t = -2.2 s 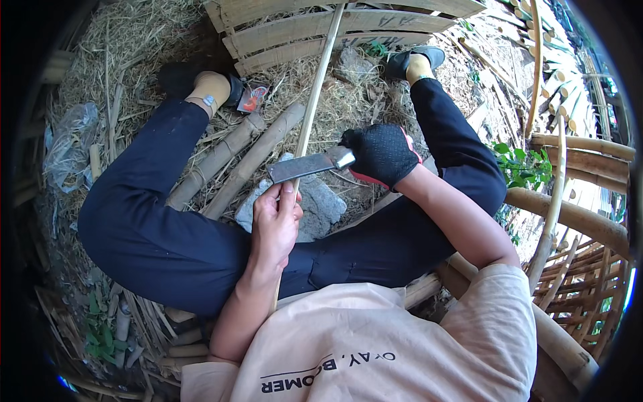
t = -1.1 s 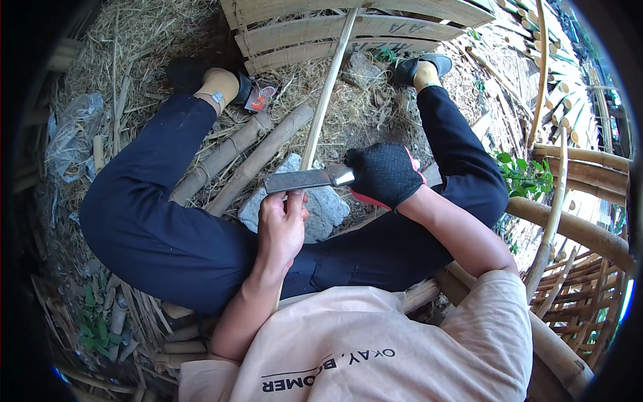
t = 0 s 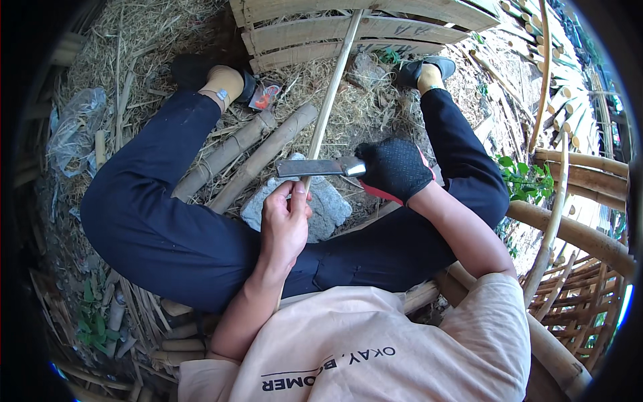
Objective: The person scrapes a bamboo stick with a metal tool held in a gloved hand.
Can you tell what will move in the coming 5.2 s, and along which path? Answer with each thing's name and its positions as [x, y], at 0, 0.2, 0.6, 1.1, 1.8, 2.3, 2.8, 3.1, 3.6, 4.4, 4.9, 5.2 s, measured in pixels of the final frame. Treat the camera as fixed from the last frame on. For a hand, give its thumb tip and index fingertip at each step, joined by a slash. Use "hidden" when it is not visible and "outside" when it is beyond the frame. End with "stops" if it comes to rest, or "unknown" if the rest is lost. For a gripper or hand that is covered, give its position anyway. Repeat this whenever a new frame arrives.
metal knife with flat blade: [321, 167] [319, 166] [331, 152] [358, 111] [340, 112] [325, 141] [335, 117] [360, 103] [318, 159] [316, 169] [316, 167] [353, 113]
right hand: [365, 170]/[364, 166] [367, 168]/[362, 161] [370, 153]/[371, 144] [388, 128]/[391, 123] [372, 131]/[375, 127] [357, 148]/[358, 141] [367, 135]/[369, 129] [382, 122]/[386, 117] [359, 163]/[358, 152] [357, 167]/[356, 161] [361, 161]/[356, 154] [387, 129]/[388, 123]

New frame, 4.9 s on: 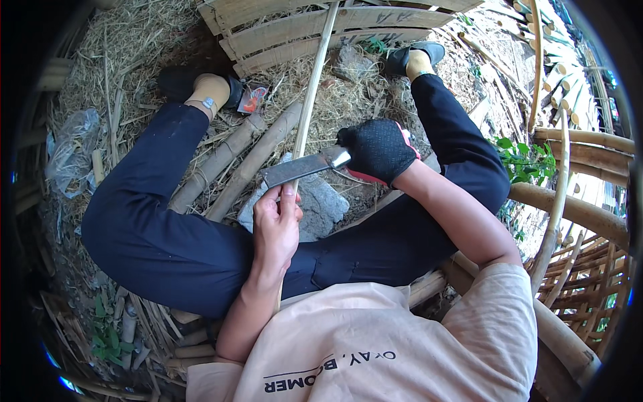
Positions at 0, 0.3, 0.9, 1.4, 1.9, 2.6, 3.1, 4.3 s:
metal knife with flat blade: [307, 166] [341, 107] [304, 161] [355, 86] [308, 159] [352, 85] [310, 163] [302, 165]
right hand: [352, 156]/[346, 150] [377, 120]/[378, 115] [347, 161]/[346, 155] [383, 103]/[386, 100] [344, 161]/[347, 155] [373, 106]/[378, 103] [342, 163]/[347, 155] [345, 163]/[349, 157]

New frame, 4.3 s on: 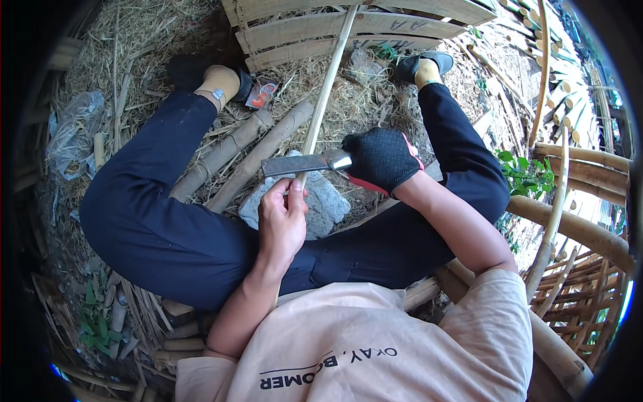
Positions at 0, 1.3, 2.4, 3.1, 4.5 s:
metal knife with flat blade: [307, 163] [317, 167] [317, 168] [334, 127] [315, 157]
right hand: [351, 164]/[354, 159] [353, 169]/[356, 163] [352, 163]/[353, 157] [358, 142]/[368, 135] [354, 156]/[355, 149]

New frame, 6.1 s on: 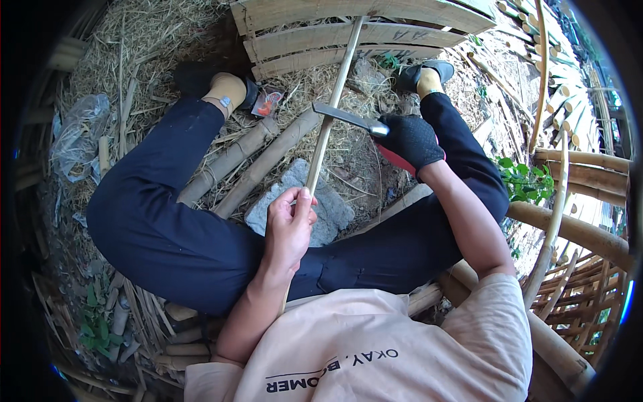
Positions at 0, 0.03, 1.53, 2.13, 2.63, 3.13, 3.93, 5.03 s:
metal knife with flat blade: [351, 118] [347, 127] [325, 169] [361, 101] [331, 150] [373, 83] [333, 126] [326, 149]
right hand: [378, 137]/[382, 129] [374, 144]/[379, 136] [362, 169]/[364, 163] [389, 122]/[391, 118] [365, 154]/[367, 147] [390, 107]/[397, 107] [369, 136]/[373, 131] [368, 152]/[366, 144]

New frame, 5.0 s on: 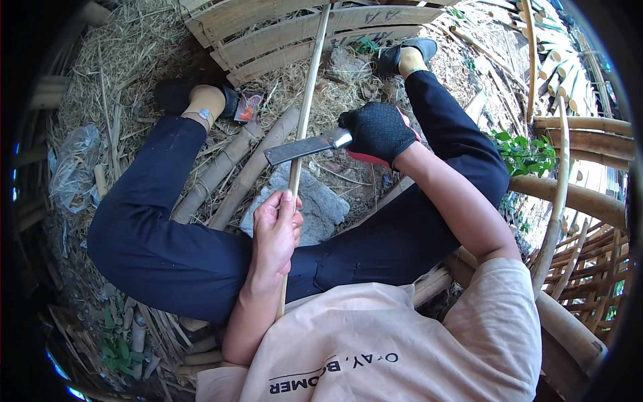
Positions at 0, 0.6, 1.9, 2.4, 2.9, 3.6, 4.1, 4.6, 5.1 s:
thin bamboo stick: [296, 162] [301, 156] [301, 160] [301, 163] [300, 153] [299, 161] [297, 160] [292, 152] [285, 152]
metal knife with flat blade: [308, 146] [309, 159] [311, 132] [316, 143] [309, 161] [327, 116] [309, 142] [334, 93] [330, 97]
left hand: [289, 191]/[299, 205] [288, 191]/[300, 205] [292, 191]/[302, 206] [288, 190]/[300, 204] [289, 192]/[299, 207] [288, 191]/[299, 204] [288, 191]/[299, 206] [288, 194]/[280, 187] [413, 333]/[405, 332]
right hand: [351, 144]/[349, 135] [348, 153]/[349, 144] [350, 133]/[352, 127] [350, 147]/[353, 137] [347, 156]/[349, 148] [359, 127]/[362, 121] [352, 145]/[352, 140] [365, 114]/[367, 109] [357, 119]/[361, 111]

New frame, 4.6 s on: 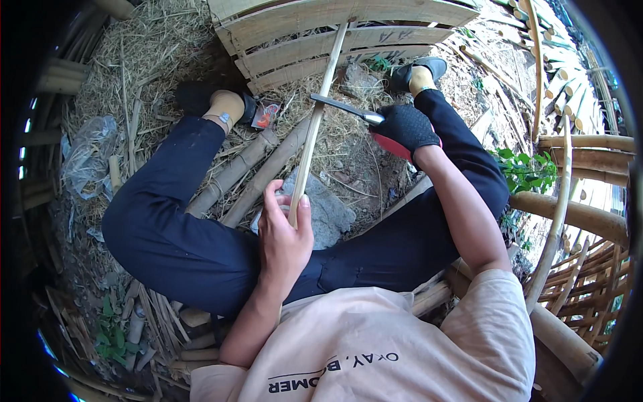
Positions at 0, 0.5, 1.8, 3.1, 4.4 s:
thin bamboo stick: [305, 161] [298, 160] [288, 178] [289, 168] [293, 171]
metal knife with flat blade: [348, 108] [343, 111] [329, 132] [292, 179] [315, 149]
left hand: [300, 198]/[293, 191] [411, 340]/[403, 340] [278, 187]/[287, 211] [278, 187]/[290, 207] [282, 191]/[292, 211]
right hand: [375, 129]/[377, 124] [368, 133]/[372, 126] [355, 156]/[365, 144] [327, 187]/[334, 179] [346, 158]/[351, 146]

